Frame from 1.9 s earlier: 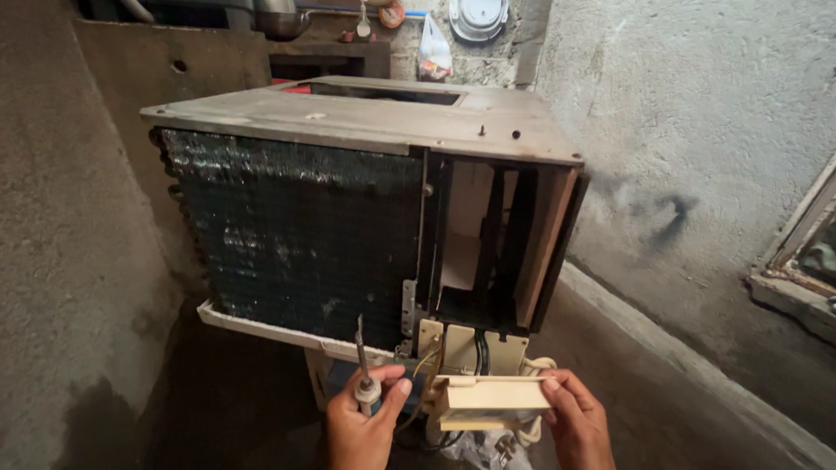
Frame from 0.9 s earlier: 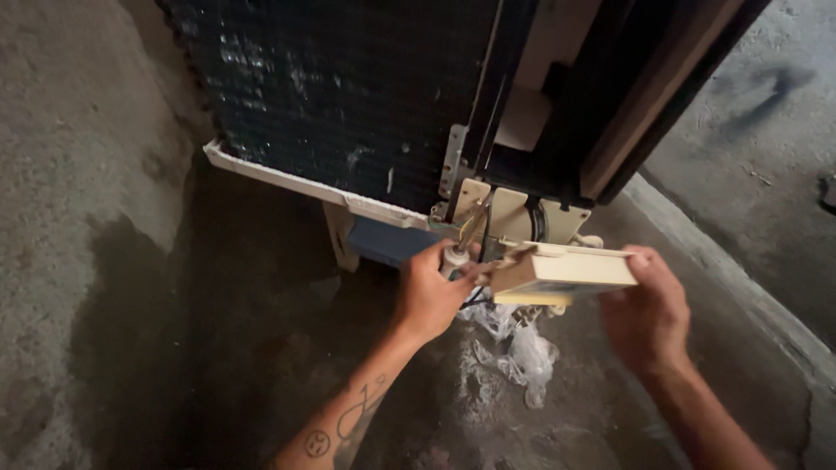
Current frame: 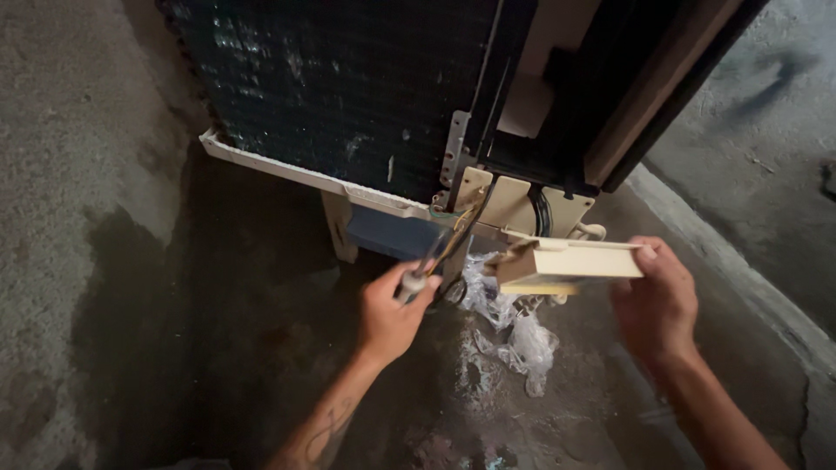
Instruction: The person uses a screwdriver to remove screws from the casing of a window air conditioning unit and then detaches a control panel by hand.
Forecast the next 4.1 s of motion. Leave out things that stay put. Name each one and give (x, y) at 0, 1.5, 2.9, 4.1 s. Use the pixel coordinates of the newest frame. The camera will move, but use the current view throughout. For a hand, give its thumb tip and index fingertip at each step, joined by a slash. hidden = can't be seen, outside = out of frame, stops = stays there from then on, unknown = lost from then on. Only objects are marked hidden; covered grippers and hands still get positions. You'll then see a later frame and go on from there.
teal and white screwdriver: (413, 281) (462, 255) (447, 223) (455, 228)
cream control panel: (568, 265) (548, 259) (536, 249) (541, 247)
left hand: (437, 280)/(429, 264) (500, 272)/(485, 217) (490, 242)/(499, 206) (497, 248)/(499, 209)
right hand: (644, 252)/(631, 246) (623, 242)/(608, 239) (549, 200)/(533, 224) (606, 272)/(594, 244)

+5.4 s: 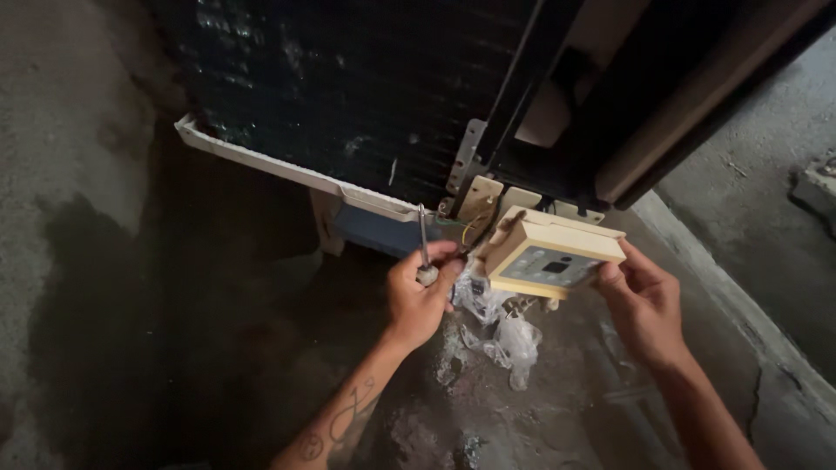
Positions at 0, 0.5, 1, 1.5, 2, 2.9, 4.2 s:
teal and white screwdriver: (427, 272) (428, 262) (424, 249) (451, 226) (439, 217) stops
cream control panel: (553, 256) (551, 255) (543, 252) (545, 246) (527, 236) stops
thin yellow wires: (477, 230) (466, 239) (456, 232) (464, 217) (455, 208) hidden hidden
left hand: (459, 263)/(456, 247) (461, 255)/(461, 234) (466, 244)/(451, 231) (476, 230)/(470, 209) (469, 207)/(464, 200) (468, 202)/(460, 195) (469, 209)/(463, 194)
right hand: (608, 264)/(605, 235) (599, 262)/(603, 229) (586, 260)/(603, 234) (587, 254)/(608, 230) (567, 249)/(592, 235) (558, 253)/(590, 232) (572, 238)/(589, 224)

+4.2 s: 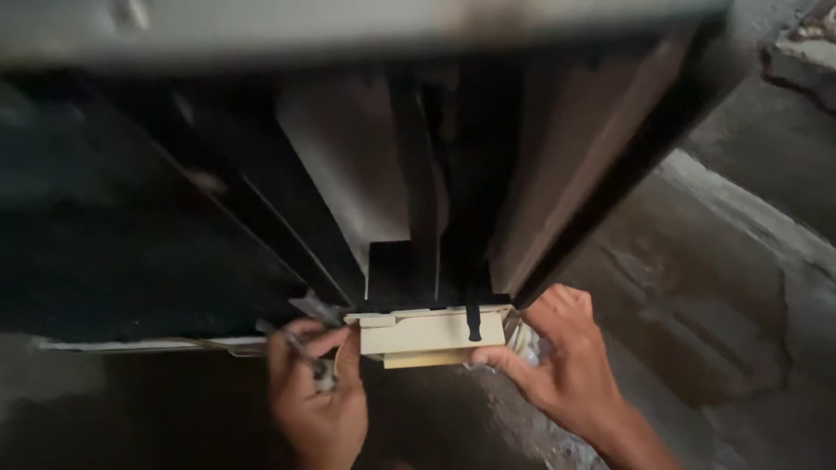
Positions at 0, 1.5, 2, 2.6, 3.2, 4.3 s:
teal and white screwdriver: (320, 372) (443, 380) (486, 380) outside outside outside
cream control panel: (431, 336) (460, 344) (492, 359) (465, 370) stops
left hand: (356, 337)/(340, 329) (496, 373)/(458, 374) (519, 379)/(472, 372) outside outside outside/(549, 467)
right hand: (474, 358)/(494, 316) (492, 354)/(530, 297) (544, 363)/(522, 343) (557, 355)/(544, 344) (550, 364)/(528, 349) (521, 303)/(505, 303)

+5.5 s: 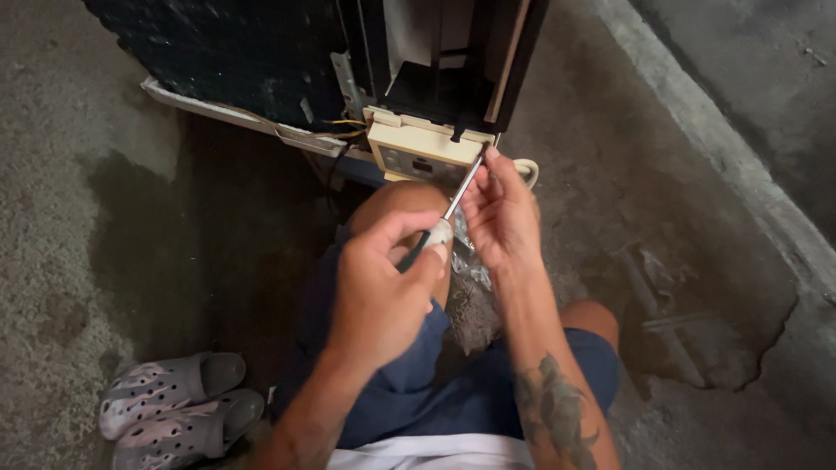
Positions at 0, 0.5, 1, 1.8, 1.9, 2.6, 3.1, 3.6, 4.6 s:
teal and white screwdriver: (439, 234) (448, 221) (463, 239) (458, 234) (460, 234) (455, 226) (444, 218) (452, 212) (454, 230)
left hand: (441, 245)/(440, 216) (456, 251)/(459, 223) (452, 258)/(462, 249) (459, 276)/(445, 232) (464, 274)/(448, 228) (458, 257)/(449, 216) (443, 238)/(433, 205) (453, 249)/(452, 204) (451, 247)/(445, 221)
right hand: (496, 150)/(487, 159) (484, 150)/(480, 151) (489, 163)/(483, 159) (488, 164)/(475, 174) (494, 159)/(478, 167) (492, 155)/(501, 136) stops

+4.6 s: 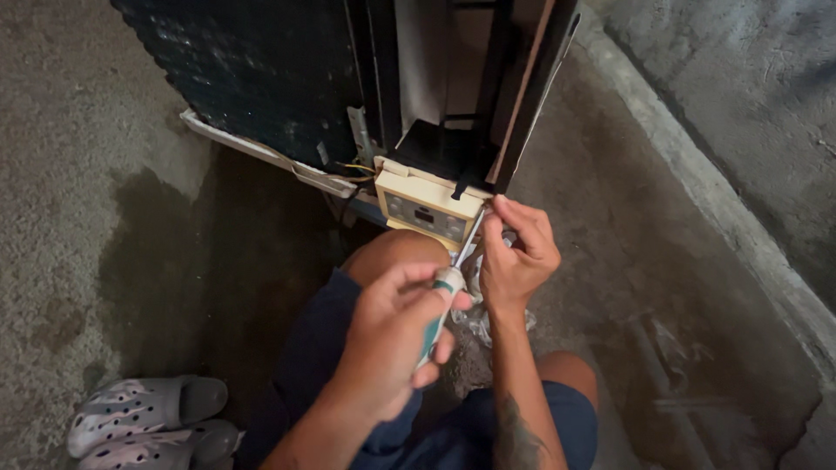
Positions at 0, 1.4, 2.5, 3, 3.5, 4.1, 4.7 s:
left hand: (442, 298)/(441, 272) (443, 318)/(438, 277) (430, 304)/(438, 275) (447, 312)/(447, 288) (452, 313)/(439, 297) (413, 297)/(437, 313) (455, 313)/(442, 290)

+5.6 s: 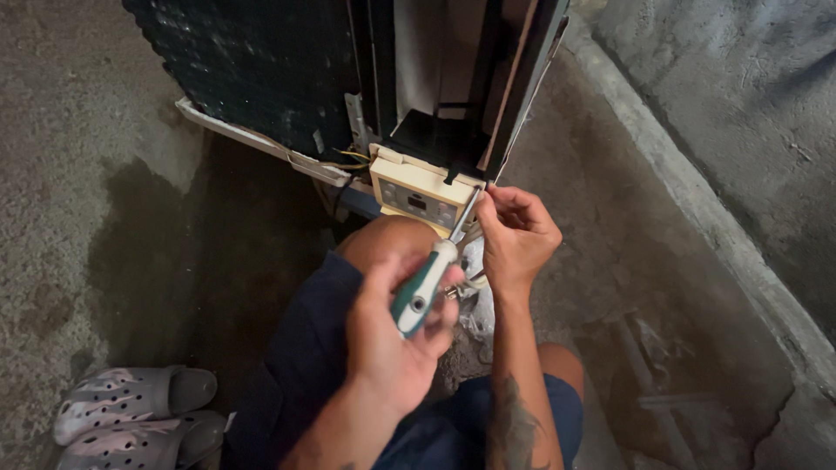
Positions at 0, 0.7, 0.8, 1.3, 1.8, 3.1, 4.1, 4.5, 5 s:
teal and white screwdriver: (443, 255) (448, 256) (452, 251) (448, 254) (448, 255) (447, 242) (447, 235) (445, 249) (441, 247)
left hand: (403, 264)/(429, 260) (447, 266)/(448, 242) (455, 275)/(451, 242) (437, 266)/(438, 249) (437, 268)/(450, 254) (457, 247)/(458, 210) (449, 270)/(447, 227) (445, 258)/(445, 233) (431, 252)/(435, 229)
right hand: (486, 195)/(496, 190) (488, 194)/(499, 189) (489, 194)/(499, 188) (485, 200)/(488, 187) (486, 197)/(490, 187) (483, 189)/(493, 174) stops

